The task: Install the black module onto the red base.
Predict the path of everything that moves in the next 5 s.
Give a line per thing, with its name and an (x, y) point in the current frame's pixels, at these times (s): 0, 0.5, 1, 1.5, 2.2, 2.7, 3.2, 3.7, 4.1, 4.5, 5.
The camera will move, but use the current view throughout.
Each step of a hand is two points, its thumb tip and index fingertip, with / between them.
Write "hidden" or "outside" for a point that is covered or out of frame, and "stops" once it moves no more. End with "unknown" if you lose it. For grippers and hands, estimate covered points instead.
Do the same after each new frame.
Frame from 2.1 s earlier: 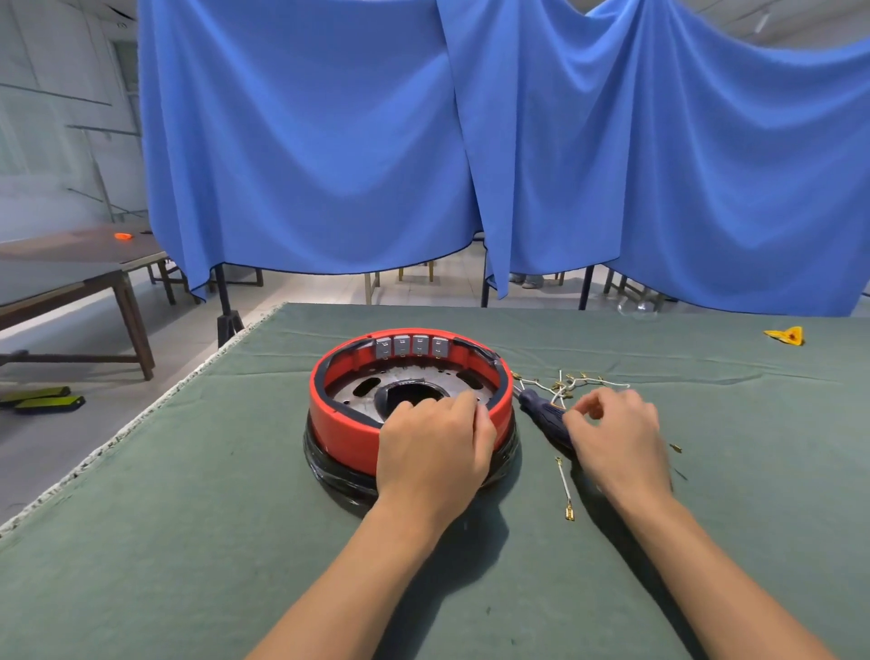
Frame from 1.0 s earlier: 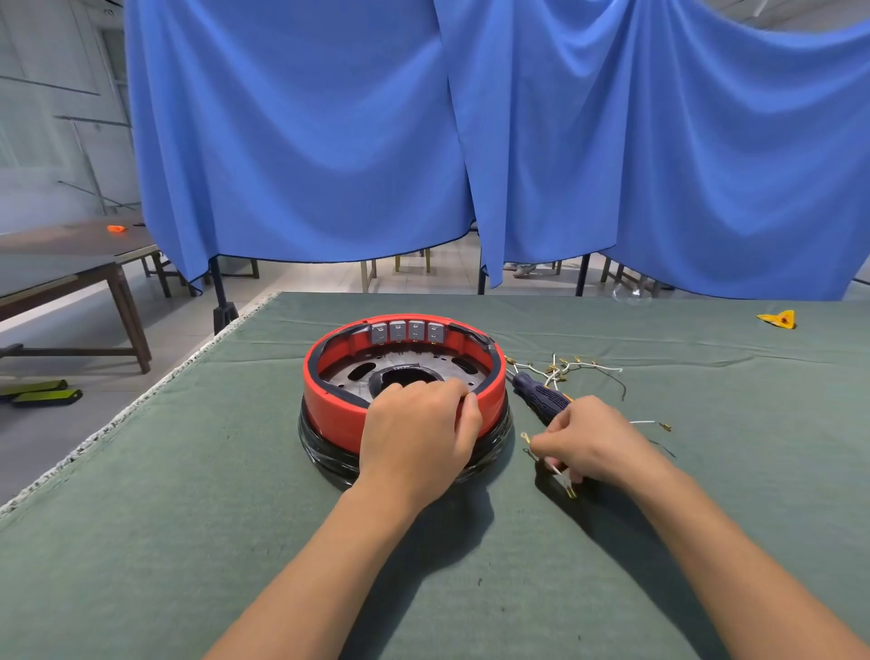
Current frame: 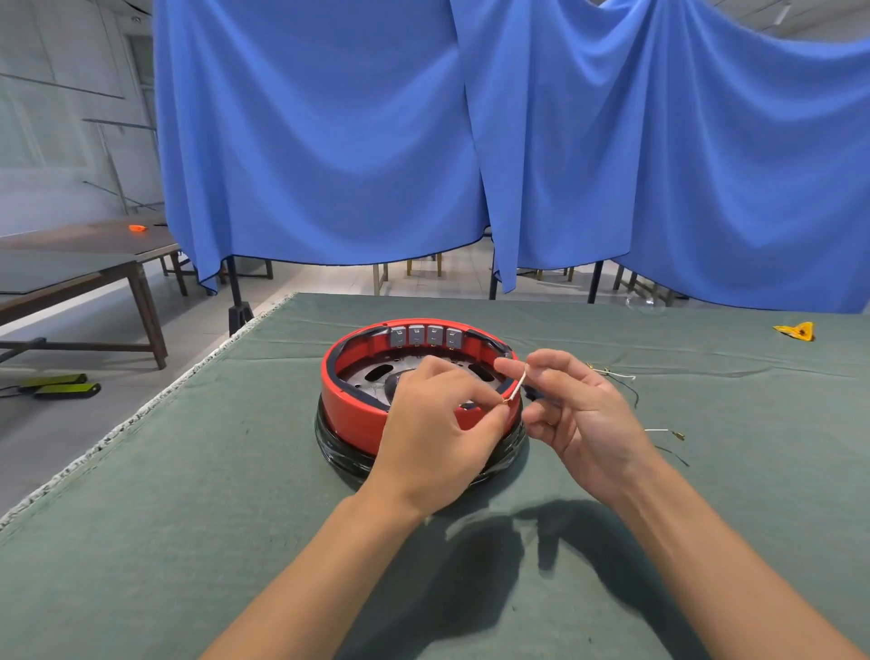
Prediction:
round red and black base: (419, 406) (419, 406) (424, 407) (423, 417) (438, 451) stops
short white wire with brass terminals: (519, 384) (489, 385) (503, 390) (500, 385) (464, 372) (442, 366) (420, 360) (399, 355) (407, 350) (402, 363) (397, 369)
left hand: (507, 403)/(505, 408) (485, 387)/(486, 382) (439, 376)/(445, 378) (435, 377)/(400, 431) (363, 360)/(365, 345) (383, 346)/(395, 373) (379, 356)/(389, 383) (392, 343)/(407, 366) (396, 355)/(411, 355) (401, 349)/(407, 367) (337, 352)/(350, 344)
right hand: (524, 371)/(524, 363) (492, 385)/(484, 379) (500, 406)/(505, 407) (509, 389)/(503, 399) (475, 378)/(469, 388) (399, 370)/(393, 376) (401, 368)/(396, 370) (404, 361)/(401, 363) (412, 352)/(407, 361) (407, 363)/(404, 376) (397, 372)/(400, 382)

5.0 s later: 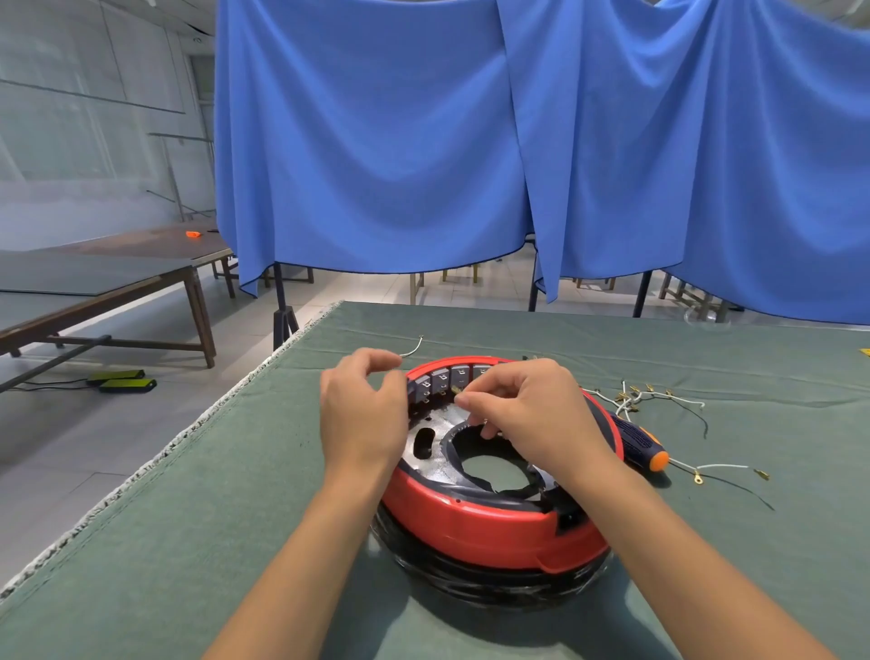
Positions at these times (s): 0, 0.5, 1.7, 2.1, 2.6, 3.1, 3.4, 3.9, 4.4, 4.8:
round red and black base: (495, 480) (500, 481) (503, 481) (502, 482) (504, 481) (497, 479) (495, 477) (476, 479) (474, 459) (466, 454)
short white wire with brass terminals: (459, 393) (431, 399) (414, 396) (414, 394) (414, 393) (432, 392) stops
screwdriver with dark blue and orange handle: (638, 445) (638, 445) (638, 445) (638, 445) (638, 445) (638, 445) (640, 438) (644, 425) (648, 411) (660, 409)
left hand: (393, 370)/(407, 362) (400, 404)/(418, 368) (404, 419)/(415, 370) (403, 421)/(409, 369) (400, 422)/(412, 369) (401, 419)/(421, 377) (401, 401)/(429, 375) (561, 418)/(551, 424) (605, 440)/(570, 425) (592, 438)/(560, 427)
right hand: (455, 394)/(459, 404) (441, 405)/(448, 418) (432, 396)/(437, 409) (431, 392)/(436, 406) (433, 390)/(434, 405) (448, 367)/(452, 381) (585, 380)/(582, 364) (568, 404)/(565, 416) (616, 432)/(629, 401) (628, 414)/(624, 412)

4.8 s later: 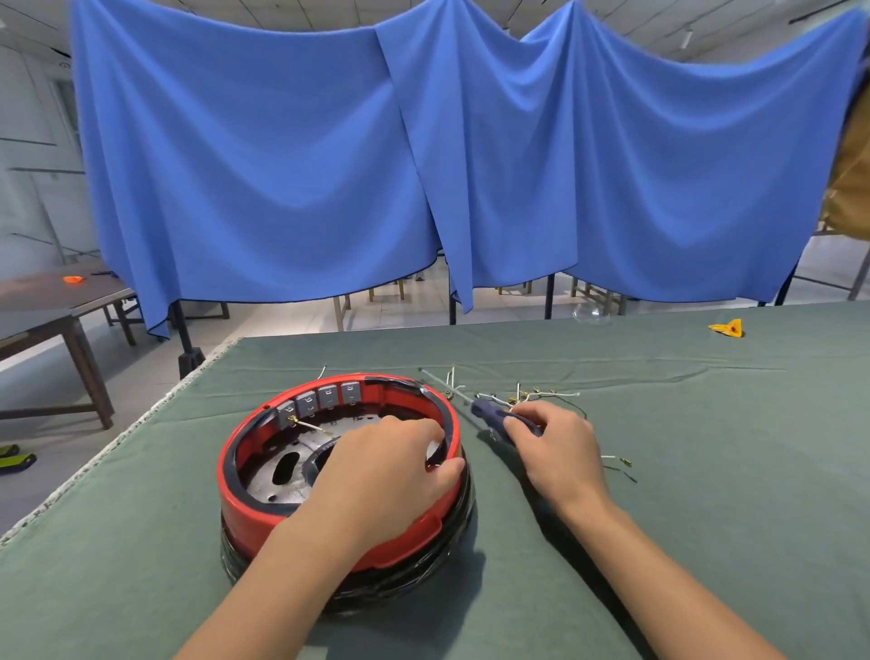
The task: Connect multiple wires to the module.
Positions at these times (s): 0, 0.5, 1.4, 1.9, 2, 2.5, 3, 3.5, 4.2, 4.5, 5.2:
round red and black base: (345, 487) (316, 487) (316, 490) (317, 491) (318, 490) (318, 490) (318, 490) (318, 490) (335, 488) (351, 496) (412, 524)
branched white wire with several brass terminals: (500, 400) (500, 400) (453, 373) (425, 340) (421, 336) (339, 400) (348, 407) (369, 420) (368, 414) (357, 405) (353, 434)
screwdriver with dark blue and orange handle: (499, 415) (433, 473) stops
left hand: (465, 449)/(442, 441) (429, 451)/(408, 457) (430, 454)/(410, 465) (405, 447)/(422, 454) (394, 430)/(407, 445) (319, 378)/(346, 399) (336, 392)/(353, 408) (363, 402)/(375, 429) (267, 428)/(264, 410) (280, 452)/(273, 408) (305, 433)/(311, 392)
right hand: (509, 417)/(507, 415) (504, 417)/(503, 419) (493, 397)/(488, 404) (472, 372)/(460, 381) (465, 372)/(455, 381) (397, 416)/(396, 424) (413, 388)/(406, 410) (395, 385)/(400, 411) (392, 392)/(395, 406) (391, 382)/(382, 390) (382, 405)/(375, 422)

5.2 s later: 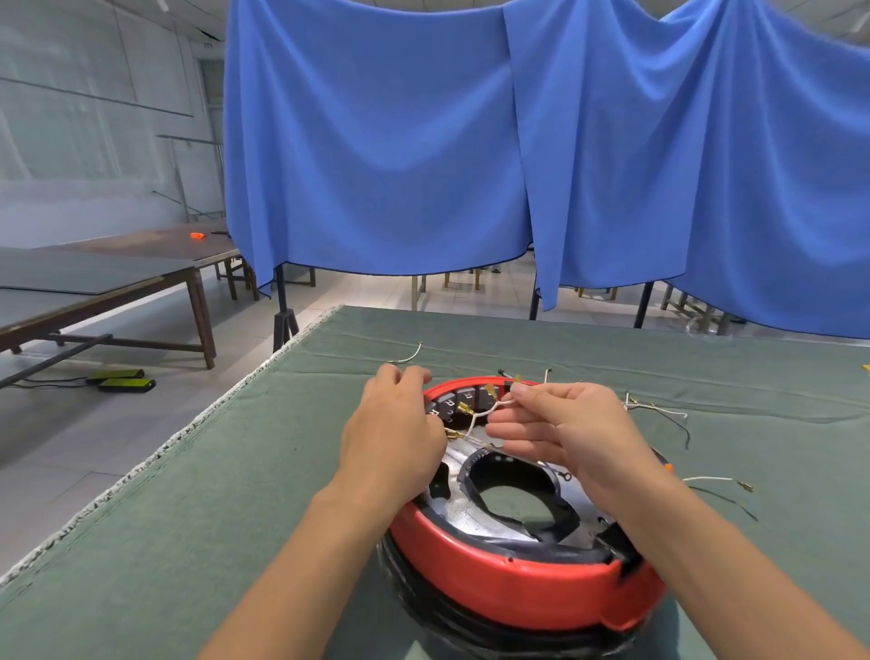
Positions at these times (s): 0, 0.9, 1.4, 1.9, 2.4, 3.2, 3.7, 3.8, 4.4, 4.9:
branched white wire with several brass terminals: (481, 414) (500, 512) (490, 467) (485, 458) (480, 455) (465, 393) (499, 372) (501, 370) (522, 406) (504, 447)
left hand: (423, 404)/(429, 365) (467, 435)/(484, 429) (473, 423)/(474, 425) (453, 431)/(471, 431) (435, 429)/(468, 398) (444, 335)/(470, 393) (465, 379)/(471, 404) (467, 380)/(473, 406) (439, 431)/(480, 408) (478, 416)/(468, 426)
right hand: (506, 390)/(497, 406) (507, 472)/(509, 487) (496, 422)/(487, 442) (504, 425)/(484, 438) (494, 424)/(475, 437) (472, 390)/(464, 391) (523, 346)/(521, 352) (512, 353)/(511, 359) (529, 385)/(522, 401) (511, 436)/(503, 453)

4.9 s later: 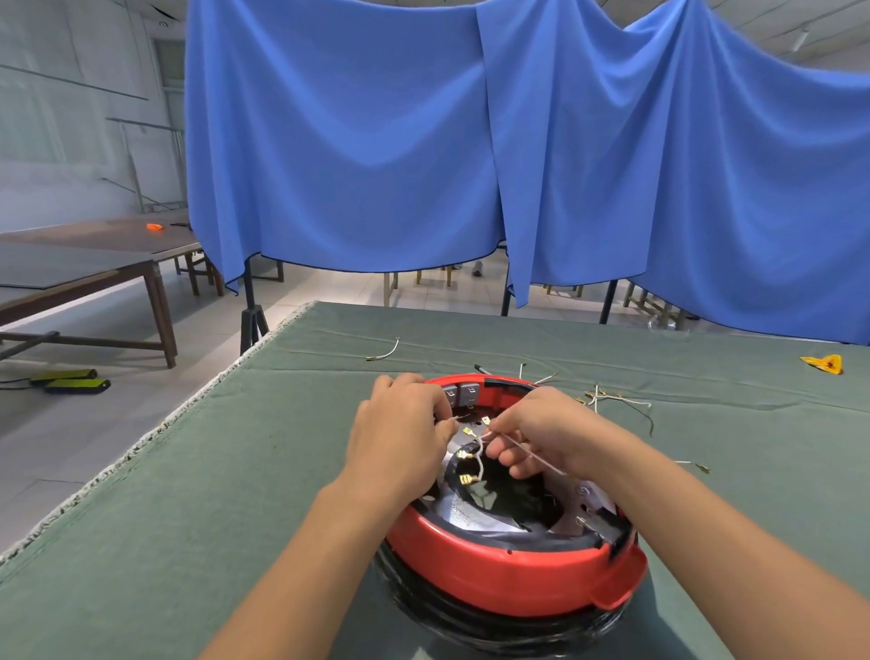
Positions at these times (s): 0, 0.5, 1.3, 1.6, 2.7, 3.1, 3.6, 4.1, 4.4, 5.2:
branched white wire with several brass terminals: (484, 438) (475, 425) (473, 423) (472, 423) (470, 421) (465, 419) (456, 428) (458, 430) (457, 434) (457, 437)
left hand: (460, 409)/(451, 419) (455, 414)/(453, 417) (439, 423)/(448, 377) (437, 422)/(447, 383) (433, 424)/(441, 395) (425, 422)/(437, 394) (424, 421)/(441, 391) (426, 421)/(440, 387) (425, 421)/(439, 389) (428, 404)/(445, 387)
right hand: (491, 427)/(484, 444) (478, 416)/(463, 432) (480, 414)/(465, 427) (478, 415)/(465, 427) (478, 413)/(466, 428) (490, 403)/(488, 409) (453, 406)/(454, 414) (462, 411)/(456, 419) stops

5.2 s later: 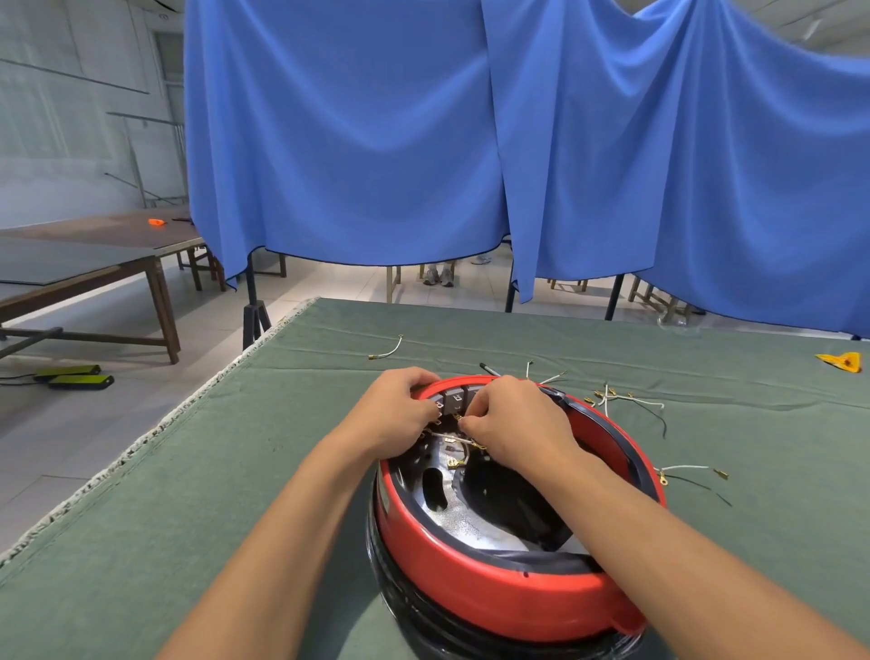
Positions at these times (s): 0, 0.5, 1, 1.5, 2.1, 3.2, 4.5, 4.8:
branched white wire with several brass terminals: (462, 441) (461, 442) (459, 444) (457, 444) (456, 444) (443, 454) (436, 448) (434, 446)
left hand: (432, 406)/(450, 389) (432, 406)/(452, 391) (434, 404)/(449, 387) (433, 406)/(448, 388) (431, 406)/(451, 389) (426, 406)/(443, 394) (425, 411)/(432, 409) (421, 408)/(433, 399)
right hand: (464, 415)/(462, 422) (465, 414)/(466, 424) (464, 406)/(466, 412) (461, 407)/(463, 411) (462, 405)/(465, 410) (438, 424)/(439, 426) (444, 415)/(452, 426) (443, 415)/(451, 426)

